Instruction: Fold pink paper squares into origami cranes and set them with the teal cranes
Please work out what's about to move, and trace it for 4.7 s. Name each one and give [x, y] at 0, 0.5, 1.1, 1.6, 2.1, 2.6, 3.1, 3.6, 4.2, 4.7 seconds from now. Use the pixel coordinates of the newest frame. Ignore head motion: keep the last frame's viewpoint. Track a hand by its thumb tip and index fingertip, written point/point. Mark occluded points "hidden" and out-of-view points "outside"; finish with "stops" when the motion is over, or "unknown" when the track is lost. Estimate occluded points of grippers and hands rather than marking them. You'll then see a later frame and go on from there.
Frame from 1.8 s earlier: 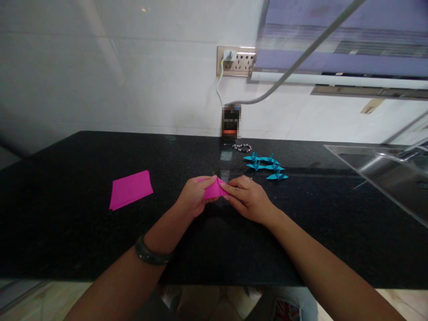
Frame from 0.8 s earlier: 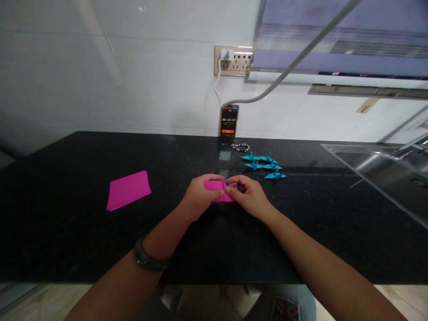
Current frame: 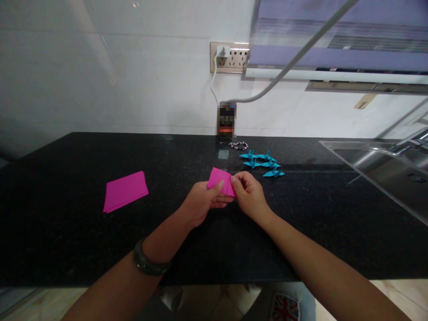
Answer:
folded pink paper square: [222, 182] [222, 182] [221, 180] [223, 180] [222, 180] [222, 180] [225, 183] [221, 180] [218, 177] [214, 174]
left hand: [226, 183]/[230, 187] [228, 186]/[232, 191] [229, 189]/[228, 191] [232, 192]/[232, 192] [232, 192]/[232, 191] [228, 190]/[229, 191] [230, 193]/[229, 195] [228, 191]/[228, 194] [225, 186]/[226, 194] [220, 183]/[222, 189]
right hand: [234, 180]/[233, 183] [234, 180]/[233, 184] [234, 179]/[233, 183] [235, 178]/[234, 181] [236, 179]/[234, 181] [231, 180]/[232, 183] [236, 178]/[235, 185] [232, 179]/[232, 188] [229, 182]/[232, 192] [228, 184]/[230, 195]

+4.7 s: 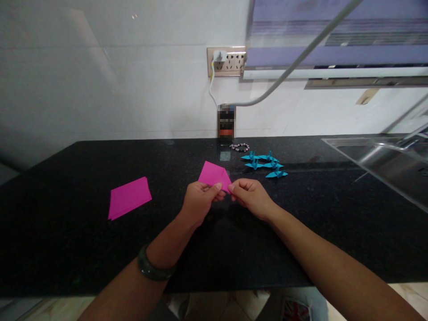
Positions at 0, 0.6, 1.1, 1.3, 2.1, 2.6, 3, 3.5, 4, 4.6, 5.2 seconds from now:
folded pink paper square: [215, 177] [220, 180] [220, 179] [223, 182] [220, 180] [213, 174] [227, 185] [232, 187] [230, 182] [225, 191] [218, 193]
left hand: [222, 185]/[224, 192] [225, 186]/[227, 197] [230, 189]/[230, 196] [231, 192]/[232, 198] [227, 189]/[228, 196] [221, 183]/[222, 191] [231, 193]/[230, 200] [232, 198]/[229, 208] [221, 180]/[228, 183] [223, 183]/[227, 182] [220, 184]/[223, 184]
right hand: [230, 186]/[232, 197] [233, 182]/[235, 192] [231, 185]/[234, 193] [229, 188]/[232, 189] [230, 186]/[232, 194] [230, 187]/[236, 199] [240, 175]/[240, 191] [237, 195]/[229, 174] [233, 185]/[237, 179] [234, 185]/[228, 177] [232, 195]/[219, 187]

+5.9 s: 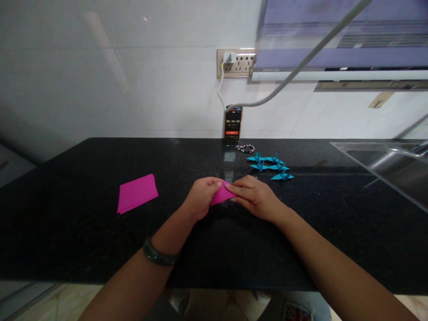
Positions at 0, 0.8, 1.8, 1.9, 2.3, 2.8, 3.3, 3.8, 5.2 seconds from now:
folded pink paper square: [222, 193] [223, 194] [221, 195] [221, 196] [226, 196] [226, 198] [226, 198] [226, 199] [233, 197]
left hand: [225, 184]/[227, 185] [225, 185]/[227, 186] [224, 179]/[228, 189] [226, 181]/[227, 189] [227, 184]/[225, 189] [229, 186]/[227, 191] [230, 186]/[228, 190] [229, 187]/[228, 191] [237, 200]/[234, 198]
right hand: [235, 201]/[225, 188] [237, 199]/[224, 185] [236, 201]/[225, 191] [236, 201]/[224, 191] [239, 189]/[231, 188] [233, 194]/[235, 201] [233, 195]/[235, 200] [233, 197]/[237, 201] [235, 193]/[235, 194]

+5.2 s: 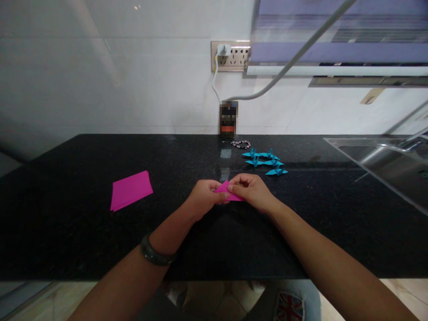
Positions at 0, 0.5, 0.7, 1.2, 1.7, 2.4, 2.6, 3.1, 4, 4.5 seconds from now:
folded pink paper square: [228, 192] [232, 194] [231, 193] [225, 186] [218, 179] [226, 186] [227, 184] [228, 179] [215, 171] [227, 182]
left hand: [232, 195]/[229, 193] [233, 198]/[231, 197] [232, 194]/[230, 195] [226, 184]/[226, 186] [217, 174]/[216, 176] [224, 179]/[224, 182] [225, 180]/[223, 185] [227, 182]/[226, 187] [215, 172]/[212, 181] [223, 179]/[223, 186]
right hand: [229, 188]/[230, 189] [233, 180]/[236, 193] [231, 184]/[233, 191] [233, 186]/[234, 191] [241, 172]/[238, 182] [227, 190]/[231, 192] [232, 181]/[236, 187] [226, 191]/[224, 190] [234, 187]/[233, 191] [232, 185]/[228, 182]

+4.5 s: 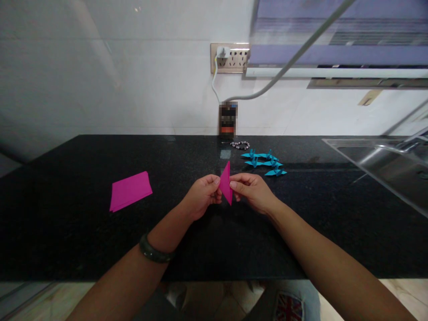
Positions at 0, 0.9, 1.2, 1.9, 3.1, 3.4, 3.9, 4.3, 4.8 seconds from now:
folded pink paper square: [226, 183] [229, 183] [234, 190] [231, 193] [231, 179] [233, 180] [225, 172] stops
left hand: [222, 180]/[222, 186] [223, 181]/[225, 187] [229, 187]/[233, 190] [227, 182]/[226, 194] [229, 186]/[229, 192] [232, 188]/[232, 194] [224, 181]/[226, 188] [225, 181]/[226, 193] [222, 178]/[220, 191]
right hand: [231, 185]/[226, 182] [232, 184]/[229, 180] [231, 191]/[232, 188] [230, 191]/[229, 179] [232, 181]/[231, 182] [230, 183]/[230, 184] [228, 185]/[229, 188] [227, 184]/[229, 190] [227, 187]/[231, 193]

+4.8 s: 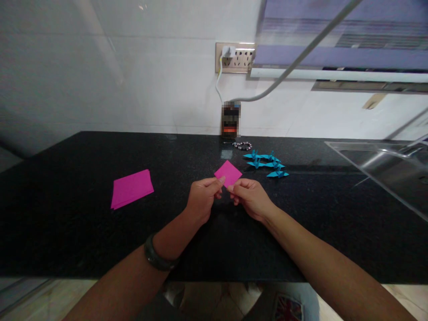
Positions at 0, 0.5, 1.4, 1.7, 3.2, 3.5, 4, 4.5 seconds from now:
folded pink paper square: [228, 174] [227, 174] [231, 183] [236, 185] stops
left hand: [224, 179]/[222, 192] [226, 180]/[222, 190] [237, 191]/[237, 197] [236, 193]/[235, 199] [230, 185]/[228, 185] [231, 187]/[229, 186] [230, 185]/[228, 185] [233, 187]/[233, 189]
right hand: [229, 187]/[233, 194] [229, 186]/[233, 193] [236, 180]/[235, 182] [233, 183]/[233, 185] [232, 184]/[231, 183] [231, 184]/[231, 184] [235, 180]/[232, 180] [240, 177]/[236, 178]

